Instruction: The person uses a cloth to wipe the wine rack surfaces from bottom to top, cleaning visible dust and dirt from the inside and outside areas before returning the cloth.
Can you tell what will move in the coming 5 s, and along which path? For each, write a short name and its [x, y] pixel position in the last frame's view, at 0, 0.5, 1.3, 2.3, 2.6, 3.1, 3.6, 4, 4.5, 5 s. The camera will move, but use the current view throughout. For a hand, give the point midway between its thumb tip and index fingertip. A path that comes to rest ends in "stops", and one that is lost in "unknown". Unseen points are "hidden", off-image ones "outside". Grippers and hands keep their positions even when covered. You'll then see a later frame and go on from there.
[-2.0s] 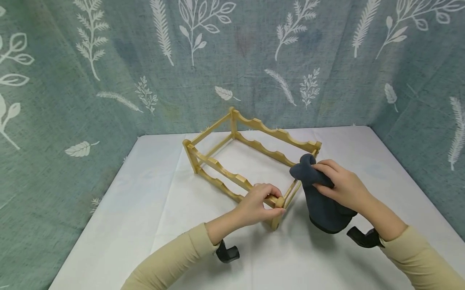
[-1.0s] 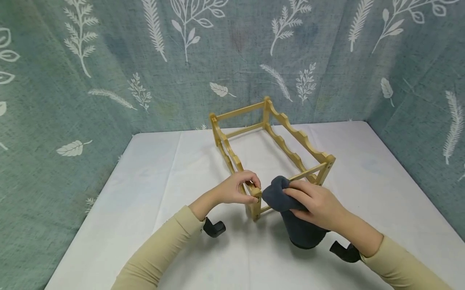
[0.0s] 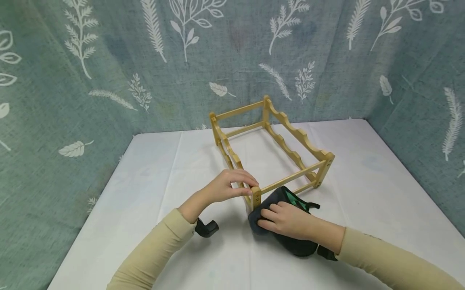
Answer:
dark gray cloth: [285, 222] [288, 224] [338, 210] [292, 227] [309, 219] [333, 209] [300, 224] [308, 220] [330, 209] [334, 207]
right hand: [253, 219] [258, 221] [312, 193] [265, 214] [283, 204] [307, 192] [273, 212] [279, 206] [303, 194] [306, 191]

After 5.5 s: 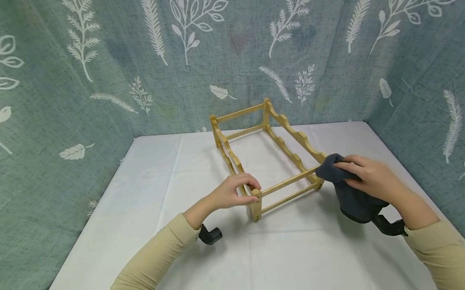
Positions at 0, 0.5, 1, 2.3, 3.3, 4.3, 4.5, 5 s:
dark gray cloth: [352, 192] [342, 206] [349, 193] [340, 207] [290, 220] [328, 197] [329, 198] [343, 182]
left hand: [250, 194] [238, 191] stops
right hand: [331, 174] [316, 192] [320, 175] [315, 192] [264, 200] [310, 174] [313, 173] [333, 157]

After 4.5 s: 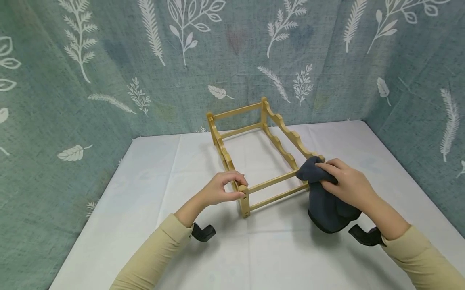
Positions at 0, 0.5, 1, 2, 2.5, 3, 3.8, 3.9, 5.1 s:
wooden wine rack: [261, 156] [261, 156] [261, 156] [250, 167] [250, 167] [254, 168] [271, 167] stops
dark gray cloth: [327, 197] [341, 181] [341, 182] [343, 188] [345, 188] [343, 191] [351, 196] stops
left hand: [236, 190] [239, 189] [239, 190] [200, 202] [205, 186] [204, 184] [212, 162] [212, 162] [269, 213]
right hand: [311, 173] [331, 157] [329, 159] [330, 163] [332, 165] [327, 167] [332, 174] stops

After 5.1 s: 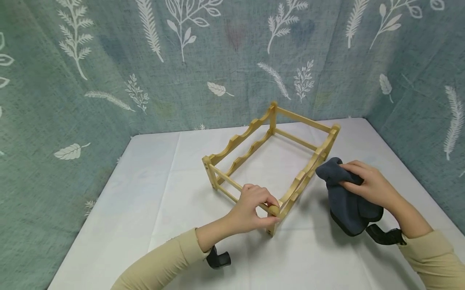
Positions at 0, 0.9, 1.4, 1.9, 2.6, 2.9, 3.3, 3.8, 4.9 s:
wooden wine rack: [272, 165] [290, 158] [287, 158] stops
dark gray cloth: [349, 198] [342, 204] [338, 206] [295, 207] [242, 210] [266, 206] [318, 199] [353, 198] [251, 206]
left hand: [269, 213] [236, 176] [227, 166] stops
right hand: [330, 176] [323, 183] [318, 185] [273, 187] [224, 190] [251, 183] [309, 179] [352, 179] [236, 189]

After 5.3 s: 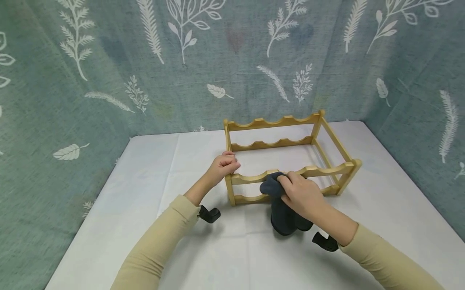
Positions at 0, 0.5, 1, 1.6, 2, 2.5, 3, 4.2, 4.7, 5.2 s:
dark gray cloth: [285, 205] [339, 199] [342, 198] [274, 220] [258, 218] [290, 215] [332, 214] [270, 215] [319, 212] [339, 213]
right hand: [272, 186] [332, 179] [340, 180] [253, 210] [234, 209] [268, 205] [310, 199] [248, 207] [297, 201] [319, 200]

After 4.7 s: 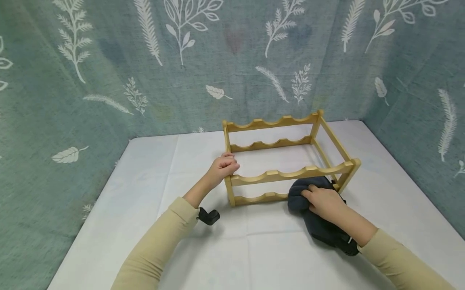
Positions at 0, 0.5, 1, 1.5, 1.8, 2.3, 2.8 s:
dark gray cloth: [319, 212] [339, 213] [354, 195] [360, 182] [351, 198] [356, 188] [380, 142]
right hand: [297, 201] [319, 200] [351, 183] [363, 180] [351, 194] [357, 183] [390, 138]

